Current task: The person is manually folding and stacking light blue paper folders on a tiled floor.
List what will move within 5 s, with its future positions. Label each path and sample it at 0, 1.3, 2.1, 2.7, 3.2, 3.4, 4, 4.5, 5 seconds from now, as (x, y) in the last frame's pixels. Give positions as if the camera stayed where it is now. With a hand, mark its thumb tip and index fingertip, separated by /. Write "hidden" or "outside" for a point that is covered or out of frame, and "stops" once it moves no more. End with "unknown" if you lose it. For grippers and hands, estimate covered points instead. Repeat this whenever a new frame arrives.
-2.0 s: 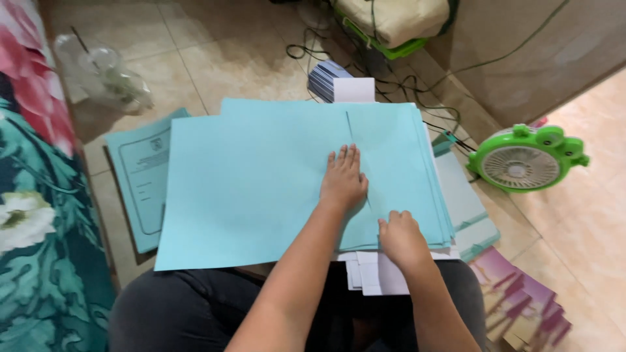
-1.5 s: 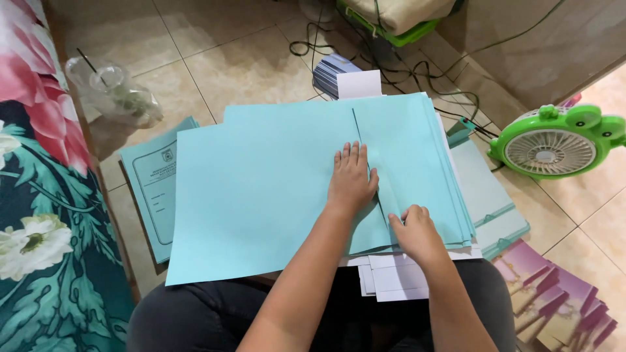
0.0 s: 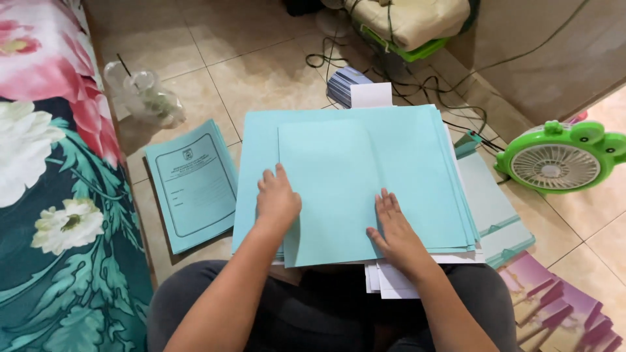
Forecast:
light blue paper folder: (331, 191) (323, 187) (361, 162) (334, 190) (217, 139) (169, 156) (176, 180) (182, 184) (178, 190)
left hand: (290, 197)/(277, 167) (311, 187)/(297, 165) (347, 189)/(334, 160) (292, 187)/(289, 175) (171, 155)/(169, 146) (146, 174)/(133, 168) (153, 197)/(138, 198) (167, 202)/(158, 204) (301, 190)/(307, 175)
right hand: (368, 228)/(377, 198) (363, 245)/(380, 222) (388, 219)/(385, 192) (379, 211)/(386, 195) (261, 178)/(265, 155) (202, 171)/(207, 158) (223, 183)/(232, 171) (211, 174)/(218, 175) (427, 186)/(422, 179)

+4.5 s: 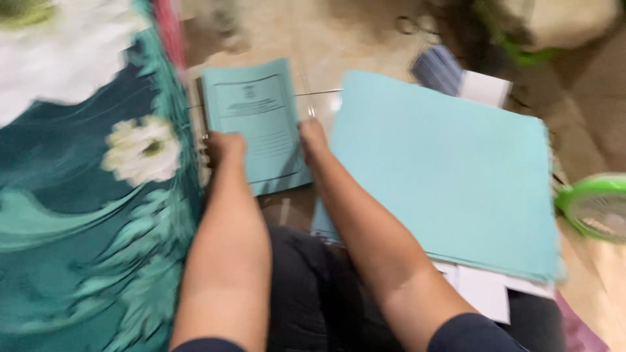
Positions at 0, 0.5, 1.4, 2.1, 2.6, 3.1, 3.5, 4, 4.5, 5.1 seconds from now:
light blue paper folder: (256, 125) (275, 138) stops
light blue paper folder: (440, 176) (440, 176) (369, 156) (339, 156) (334, 155) (332, 159) (336, 162) (336, 151) (336, 158) (440, 149)
left hand: (228, 138)/(215, 136) (424, 191)/(438, 177) (471, 252)/(476, 255) (475, 219)/(484, 199) (473, 208)/(478, 185) (468, 205)/(466, 173) (458, 188)/(462, 168) (469, 204)/(463, 172) (483, 203)/(489, 183) (508, 214)/(496, 212)
right hand: (299, 128)/(299, 130) (540, 228)/(538, 219) (575, 261)/(565, 264) (493, 254)/(497, 234) (492, 254)/(478, 229) (466, 154)/(469, 131) (465, 177)/(467, 153) (470, 272)/(472, 253) (476, 244)/(477, 231) (527, 264)/(520, 241)

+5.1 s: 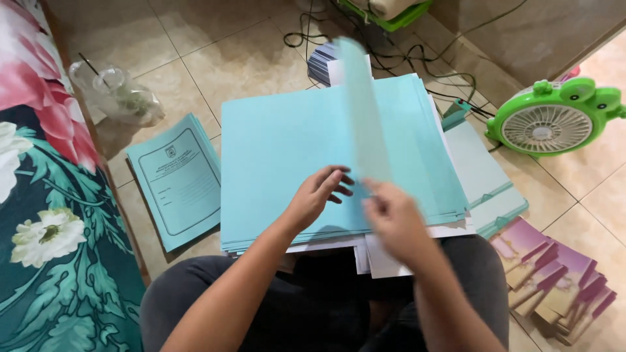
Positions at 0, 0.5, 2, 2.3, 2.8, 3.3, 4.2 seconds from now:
light blue paper folder: (364, 127) (310, 159) (306, 165) (306, 160) (307, 164) (308, 167) (306, 172)
left hand: (339, 171)/(351, 171) (267, 174)/(257, 170) (296, 170)/(277, 149) (294, 170)/(274, 149) (294, 169)/(272, 148) (293, 138)/(271, 118) (342, 237)/(327, 198)
right hand: (366, 206)/(359, 188) (365, 195)/(365, 182) (341, 202)/(348, 177) (334, 155)/(345, 133) (331, 148)/(341, 124) (335, 223)/(350, 194) (386, 179)/(375, 176)

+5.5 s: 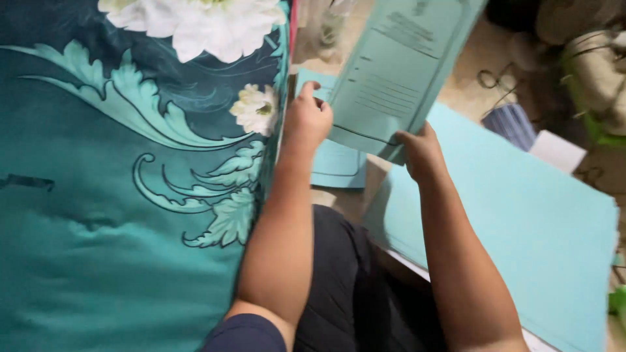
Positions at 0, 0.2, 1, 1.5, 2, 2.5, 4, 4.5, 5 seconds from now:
light blue paper folder: (401, 68) (339, 92) (330, 121) (342, 121) stops
light blue paper folder: (509, 225) (509, 225) (509, 225) (509, 225) (509, 225) (431, 181) (407, 171) stops
left hand: (323, 106)/(318, 89) (306, 120)/(293, 107) (301, 143)/(296, 140) (481, 178)/(492, 165) (488, 276)/(504, 255) (491, 275)/(516, 256) (556, 239)/(561, 212) (549, 233)/(556, 206) (545, 233)/(551, 207)
right hand: (395, 136)/(406, 118) (363, 138)/(374, 123) (366, 133)/(367, 141) (575, 275)/(574, 259) (581, 294)/(579, 296) (612, 310)/(600, 304) (540, 270)/(555, 248) (560, 191)/(574, 172) (519, 293)/(531, 268)

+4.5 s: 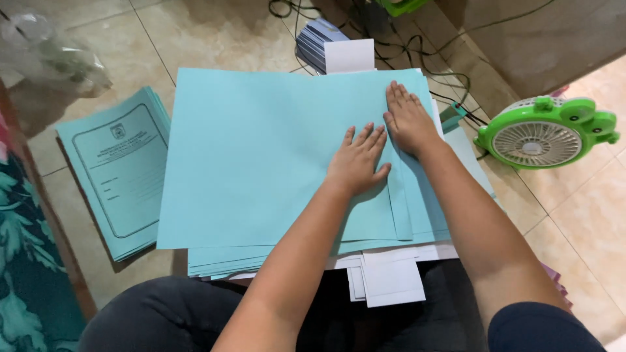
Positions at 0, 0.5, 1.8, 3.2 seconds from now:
light blue paper folder: (284, 156) (276, 161) (284, 167) (324, 146)
left hand: (390, 166)/(385, 134) (387, 167)/(382, 137) (394, 174)/(391, 143) (326, 139)/(319, 125)
right hand: (384, 113)/(388, 87) (395, 241)/(396, 207) (394, 208)/(413, 197) (469, 220)/(445, 207)

